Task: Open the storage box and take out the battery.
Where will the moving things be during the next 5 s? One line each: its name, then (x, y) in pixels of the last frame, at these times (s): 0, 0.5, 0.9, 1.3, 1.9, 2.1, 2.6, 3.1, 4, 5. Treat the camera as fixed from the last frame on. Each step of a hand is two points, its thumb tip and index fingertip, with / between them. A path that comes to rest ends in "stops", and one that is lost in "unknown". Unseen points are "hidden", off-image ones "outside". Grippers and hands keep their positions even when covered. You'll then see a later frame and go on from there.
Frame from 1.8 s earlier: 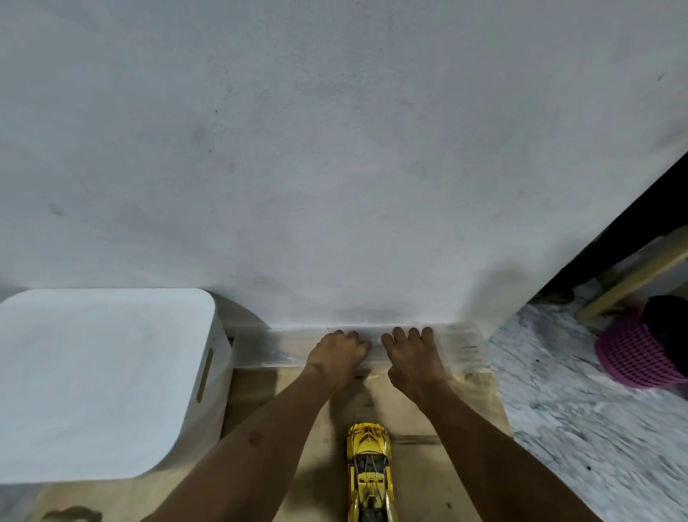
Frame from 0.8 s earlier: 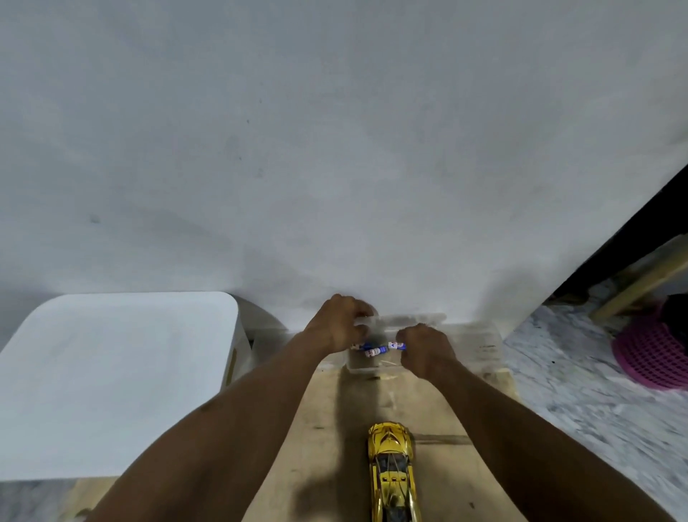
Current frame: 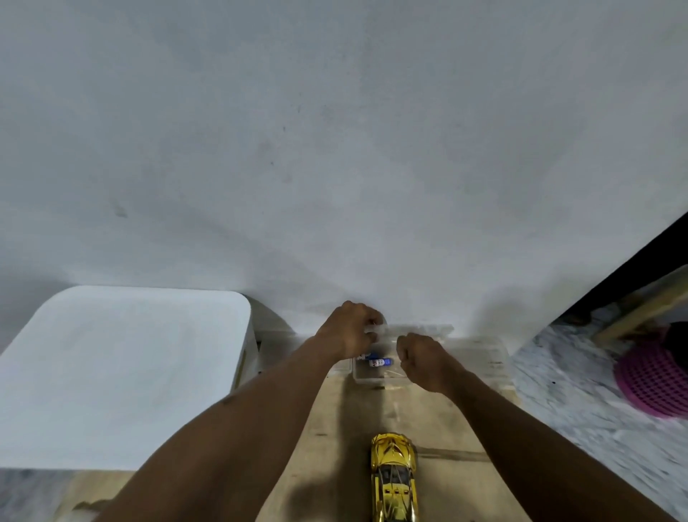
bunch of blue and white batteries: (376, 361) (376, 357) (375, 355) (378, 357) (370, 355) (369, 356) (384, 360) (436, 381) (447, 413) (441, 474)
left hand: (370, 335)/(383, 331) (369, 333)/(381, 331) (368, 332)/(382, 330) (371, 332)/(382, 326) (369, 333)/(383, 331) (372, 334)/(383, 332) (369, 336)/(383, 329) (370, 364)/(379, 350) (374, 390)/(378, 364) (316, 441)/(325, 419)
right hand: (407, 363)/(403, 362) (380, 366)/(382, 353) (378, 363)/(386, 358) (389, 357)/(379, 352) (374, 356)/(380, 350) (375, 355)/(382, 346) (375, 366)/(381, 364) (429, 382)/(433, 379) (427, 405)/(445, 409) (437, 460)/(448, 445)

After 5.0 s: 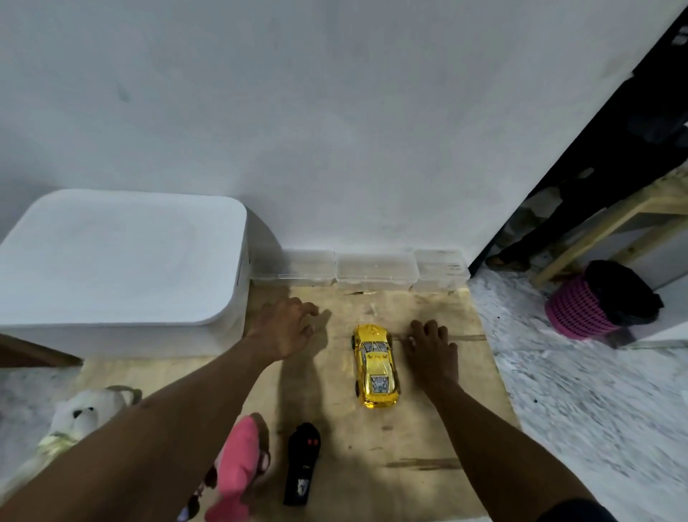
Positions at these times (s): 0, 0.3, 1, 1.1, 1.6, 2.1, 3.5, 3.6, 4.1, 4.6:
clear-handled screwdriver: hidden hidden hidden hidden hidden hidden hidden hidden (323, 289) (339, 285)
left hand: (310, 323)/(316, 309) (309, 320)/(315, 307) (286, 290)/(288, 278) (280, 280)/(284, 269) (286, 275)/(281, 259) (278, 266)/(282, 259) (281, 244)/(282, 230) (278, 245)/(281, 230) (272, 257)/(282, 252) (279, 287)/(288, 262)
right hand: (408, 340)/(416, 330) (406, 336)/(414, 324) (361, 287)/(360, 278) (345, 281)/(342, 269) (316, 278)/(309, 260) (314, 275)/(303, 252) (294, 270)/(296, 266) (296, 270)/(296, 269) (326, 290)/(318, 286) (342, 284)/(333, 276)

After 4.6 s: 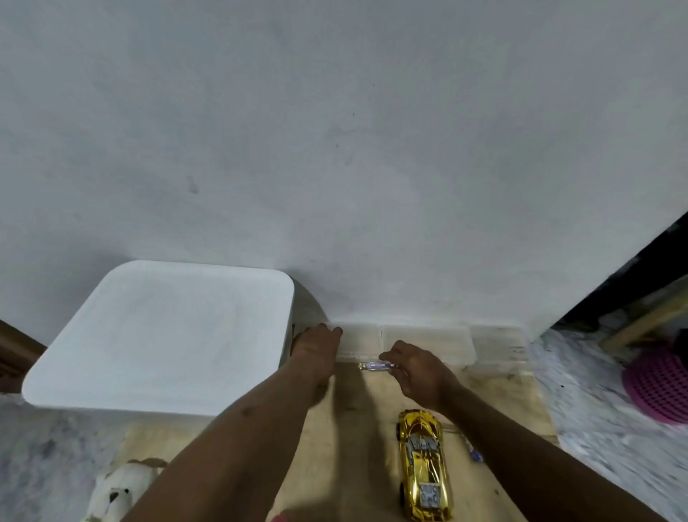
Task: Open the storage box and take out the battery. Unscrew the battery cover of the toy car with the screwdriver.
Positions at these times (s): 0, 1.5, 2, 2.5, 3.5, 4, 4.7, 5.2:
gold toy car: (425, 465) (418, 460) (397, 475) (381, 482) (413, 427) (420, 415) (428, 417) (428, 415)
clear plastic box with hinged lid: (344, 343) (331, 335) stops
clear-handled screwdriver: (385, 366) (481, 406) (469, 411) (458, 403) (442, 353) (441, 329) (436, 324) (436, 320)
black battery cover: hidden hidden hidden hidden (413, 425) (421, 411) (427, 409) (427, 408)
left hand: (321, 363)/(331, 334) (450, 477)/(437, 439) (419, 477)/(406, 425) (393, 456)/(392, 438) (382, 413)/(412, 387) (406, 403)/(414, 382) (410, 398)/(417, 378) (404, 396)/(415, 374)
right hand: (388, 365)/(378, 354) (488, 417)/(482, 403) (477, 424)/(471, 409) (451, 406)/(453, 395) (439, 353)/(442, 338) (438, 332)/(445, 316) (437, 325)/(442, 306) (435, 321)/(441, 301)

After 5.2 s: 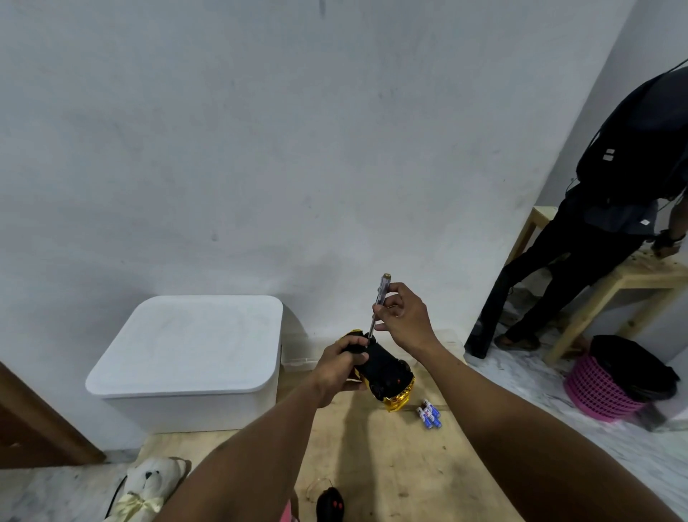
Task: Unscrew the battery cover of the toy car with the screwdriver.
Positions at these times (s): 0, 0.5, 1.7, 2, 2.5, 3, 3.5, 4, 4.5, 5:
gold toy car: (381, 370) (380, 370) (368, 363) (367, 360) stops
clear-handled screwdriver: (378, 306) (374, 307) (367, 302) (365, 302) (366, 298) (359, 298) (357, 300) (355, 300) stops
black battery cover: (380, 365) (379, 365) (367, 356) (366, 355) (368, 356) (365, 351) stops
left hand: (364, 359)/(370, 346) (363, 360)/(370, 348) (353, 352)/(359, 340) stops
right hand: (378, 307)/(380, 294) (377, 310)/(373, 293) (368, 293)/(374, 273) (371, 294)/(370, 271) (372, 290)/(367, 263) (359, 283)/(361, 261) (355, 284)/(357, 267) (349, 289)/(351, 266) (351, 284)/(345, 259) (349, 283)/(351, 261)

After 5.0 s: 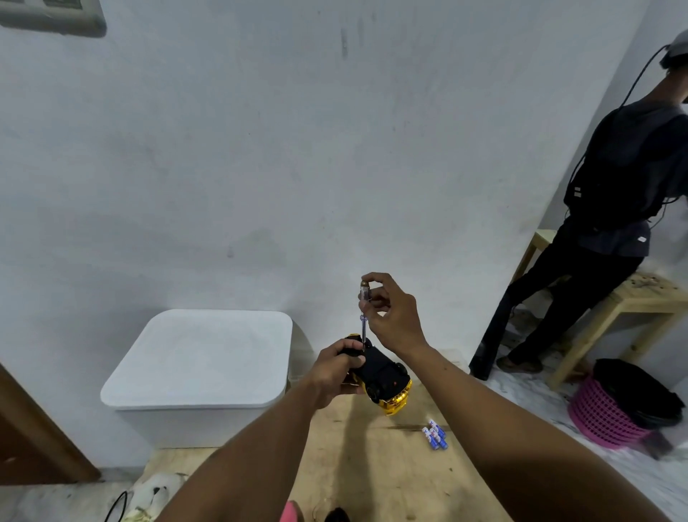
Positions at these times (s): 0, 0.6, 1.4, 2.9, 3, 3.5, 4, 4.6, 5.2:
gold toy car: (378, 373) (376, 374) (374, 374) (372, 373) (371, 374) (367, 379) (347, 409) (350, 415) (359, 398)
clear-handled screwdriver: (363, 314) (363, 315) (363, 313) (358, 312) (358, 315) (360, 315) (413, 454) (412, 503) (412, 503)
black battery cover: (376, 367) (374, 368) (372, 367) (369, 367) (369, 369) (364, 373) (345, 402) (347, 406) (355, 389)
left hand: (362, 363)/(366, 352) (360, 362)/(365, 351) (360, 361)/(363, 351) (355, 363)/(360, 351) (354, 364)/(359, 352) (351, 369)/(356, 357) (333, 397)/(336, 382) (330, 399)/(342, 386) (335, 375)/(354, 365)
right hand: (361, 301)/(364, 280) (360, 300)/(357, 277) (358, 301)/(356, 278) (352, 304)/(352, 278) (356, 304)/(351, 279) (365, 302)/(368, 271) (410, 443)/(407, 426) (397, 466)/(401, 449) (354, 380)/(350, 374)

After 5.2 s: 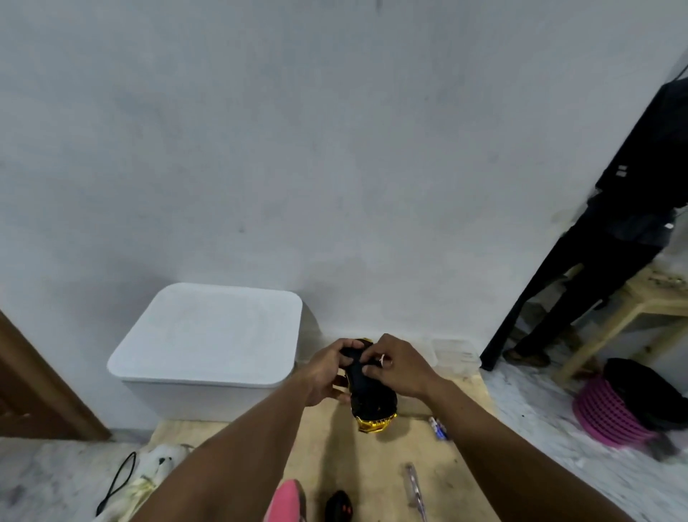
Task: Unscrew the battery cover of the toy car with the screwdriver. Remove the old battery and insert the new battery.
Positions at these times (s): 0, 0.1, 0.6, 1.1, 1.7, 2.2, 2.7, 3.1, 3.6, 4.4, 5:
gold toy car: (369, 386) (369, 385) (363, 384) (345, 404) (364, 387) (373, 377) (374, 379) (375, 382) stops
black battery cover: (367, 379) (367, 378) (387, 344) (387, 450) (383, 458) stops
blue and white AA battery: hidden hidden (360, 370) (344, 390) (359, 374) (369, 366) (371, 362) (380, 362) hidden hidden (416, 390)
blue and white AA battery: hidden hidden (362, 378) (345, 398) (362, 380) (371, 374) (371, 375) (372, 375) (372, 378) (385, 368) (400, 365)
left hand: (345, 361)/(365, 352) (346, 358)/(366, 351) (343, 363)/(357, 348) (327, 381)/(341, 369) (344, 367)/(355, 356) (357, 360)/(365, 338) (359, 362)/(364, 338) (352, 360)/(359, 341) (360, 361)/(371, 347) (358, 363)/(367, 347) (356, 365)/(366, 349)
right hand: (364, 368)/(360, 361) (366, 368)/(364, 360) (403, 342)/(395, 336) (400, 438)/(391, 443) (371, 367)/(368, 364) (373, 360)/(376, 360) (371, 363)/(378, 359) (385, 355)/(389, 353) (376, 375)/(378, 366) (372, 367)/(372, 365) (400, 358)/(389, 363)

